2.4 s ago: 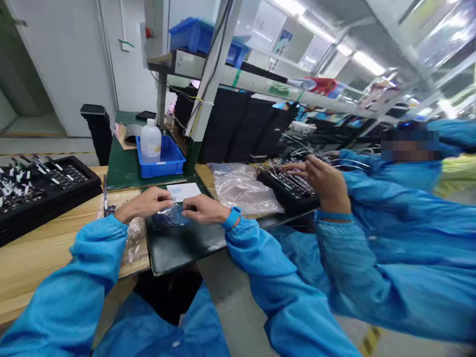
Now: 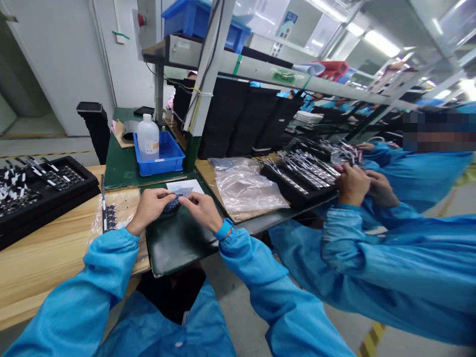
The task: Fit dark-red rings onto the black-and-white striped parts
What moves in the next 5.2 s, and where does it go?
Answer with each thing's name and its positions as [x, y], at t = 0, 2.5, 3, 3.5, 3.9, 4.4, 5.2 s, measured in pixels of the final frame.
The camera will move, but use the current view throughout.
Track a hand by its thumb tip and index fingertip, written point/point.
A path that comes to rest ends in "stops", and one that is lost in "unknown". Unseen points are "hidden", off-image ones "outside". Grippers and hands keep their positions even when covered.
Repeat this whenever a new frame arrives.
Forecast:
bunch of small dark-red rings: [171, 207] hidden hidden [176, 203] [174, 209] [169, 203] [182, 211]
right hand: [180, 199]/[188, 208] [168, 208]/[171, 213] unknown

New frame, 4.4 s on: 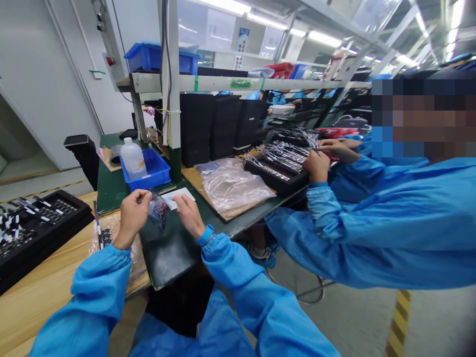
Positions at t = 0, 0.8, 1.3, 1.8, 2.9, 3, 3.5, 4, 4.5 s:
small translucent plastic bag: [158, 209] [171, 212] [169, 212] [169, 210] [184, 191] [181, 194] [172, 221] [154, 201] [149, 203]
bunch of small dark-red rings: [158, 215] [173, 221] [169, 221] [168, 221] [169, 221] stops
left hand: [152, 194]/[152, 196] [165, 218]/[165, 205] [184, 228]/[171, 201] [184, 231]/[162, 196] [179, 220]/[173, 210] [171, 212]/[166, 203] [169, 220]/[169, 220] [154, 202]/[153, 205] [150, 201]/[151, 205]
right hand: [174, 196]/[173, 204] [174, 200]/[181, 206] [161, 203]/[174, 211] [170, 201]/[180, 209] [193, 187]/[195, 188] [191, 189]/[193, 190] [176, 201]/[174, 206] [188, 201]/[178, 202] [173, 206]/[174, 201]

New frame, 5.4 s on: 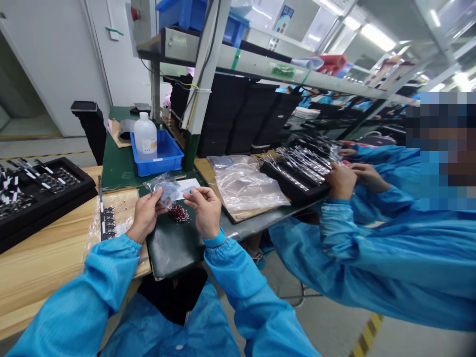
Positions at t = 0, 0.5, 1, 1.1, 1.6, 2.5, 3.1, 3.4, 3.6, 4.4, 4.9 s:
small translucent plastic bag: [164, 189] [166, 189] [167, 186] [166, 187] [167, 185] [162, 187] [162, 185] [167, 188] [176, 182] [206, 178] [188, 178]
left hand: [163, 188]/[164, 195] [166, 189]/[167, 193] [166, 190]/[166, 193] [165, 189]/[166, 193] [167, 190]/[166, 193] [162, 190]/[163, 190] [164, 190]/[165, 191] [173, 195]/[174, 198] [167, 192]/[167, 193] [167, 194]/[167, 195] [168, 194]/[159, 188]
right hand: [193, 188]/[196, 191] [181, 193]/[182, 194] [190, 189]/[188, 188] [193, 187]/[192, 187] [188, 189]/[189, 190] [177, 198]/[175, 185] [177, 197]/[178, 194] [178, 194]/[178, 198] [186, 185]/[185, 191] [207, 179]/[209, 182] [197, 178]/[195, 185]

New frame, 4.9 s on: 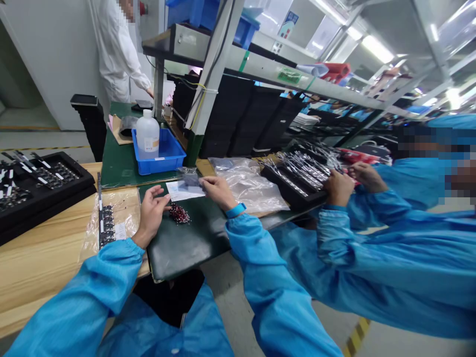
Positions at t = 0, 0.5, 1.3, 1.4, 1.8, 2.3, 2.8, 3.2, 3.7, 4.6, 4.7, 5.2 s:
small translucent plastic bag: [190, 178] [182, 195] [188, 189] [193, 190] [196, 187] [193, 184] [192, 182] [195, 182] stops
left hand: [170, 195]/[161, 188] [172, 196]/[170, 192] [173, 194]/[171, 196] [174, 195]/[172, 198] [175, 196]/[173, 201] [165, 189]/[164, 193] [89, 179]/[88, 183] [107, 196]/[104, 202] [107, 197]/[104, 202] [99, 196]/[95, 200] [100, 195]/[97, 200] [115, 200]/[115, 208]
right hand: [199, 180]/[197, 186] [207, 175]/[202, 178] [203, 197]/[199, 191] [205, 198]/[201, 194] [204, 195]/[203, 195] [192, 196]/[194, 186] [189, 185]/[186, 186] [182, 188]/[180, 190] [179, 196]/[177, 196] [185, 201]/[188, 206] [184, 210]/[188, 213] [183, 190]/[187, 193]

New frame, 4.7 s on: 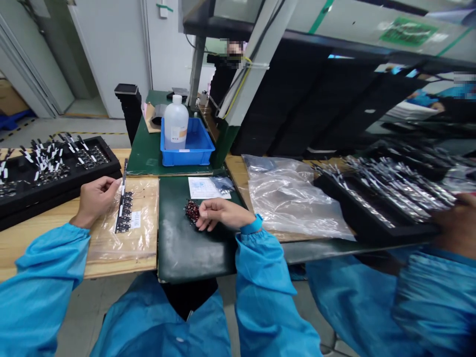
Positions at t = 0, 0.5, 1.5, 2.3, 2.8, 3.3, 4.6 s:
left hand: [120, 182]/[118, 186] [132, 189]/[132, 196] [159, 199]/[160, 204] [156, 195]/[158, 200] [158, 196]/[159, 201] [157, 194]/[155, 200] [129, 189]/[123, 195]
right hand: [199, 212]/[205, 216] [202, 188]/[207, 192] [160, 196]/[158, 186] [158, 194]/[160, 198] [157, 202]/[159, 206] [158, 198]/[159, 201] [159, 198]/[161, 202]

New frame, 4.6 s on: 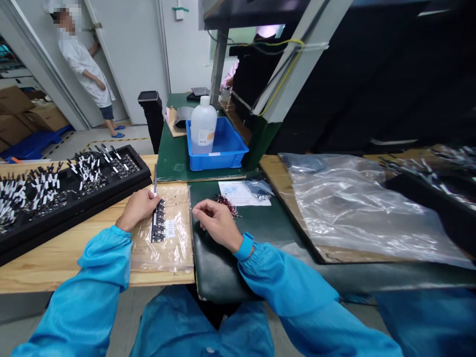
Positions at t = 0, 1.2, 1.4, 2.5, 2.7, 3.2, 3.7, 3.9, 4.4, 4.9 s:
black board strip with black-and-white striped ribbons: [158, 220] [173, 213] [181, 214] [183, 215] [184, 215] [186, 215] [188, 215] [190, 215] [185, 207] [185, 208]
left hand: [160, 197]/[155, 204] [179, 200]/[176, 190] [185, 202]/[181, 192] [188, 207]/[185, 197] [189, 206]/[185, 197] [190, 206]/[187, 202] [192, 211]/[192, 204] [192, 211]/[192, 202] [188, 208]/[186, 203] [192, 217]/[188, 213]
right hand: [194, 210]/[195, 214] [193, 214]/[194, 218] [194, 214]/[194, 218] [194, 214]/[195, 218] [195, 213]/[195, 217] [194, 212]/[194, 216] [194, 210]/[196, 213] [193, 212]/[195, 210] [203, 206]/[210, 204] [199, 207]/[200, 205]

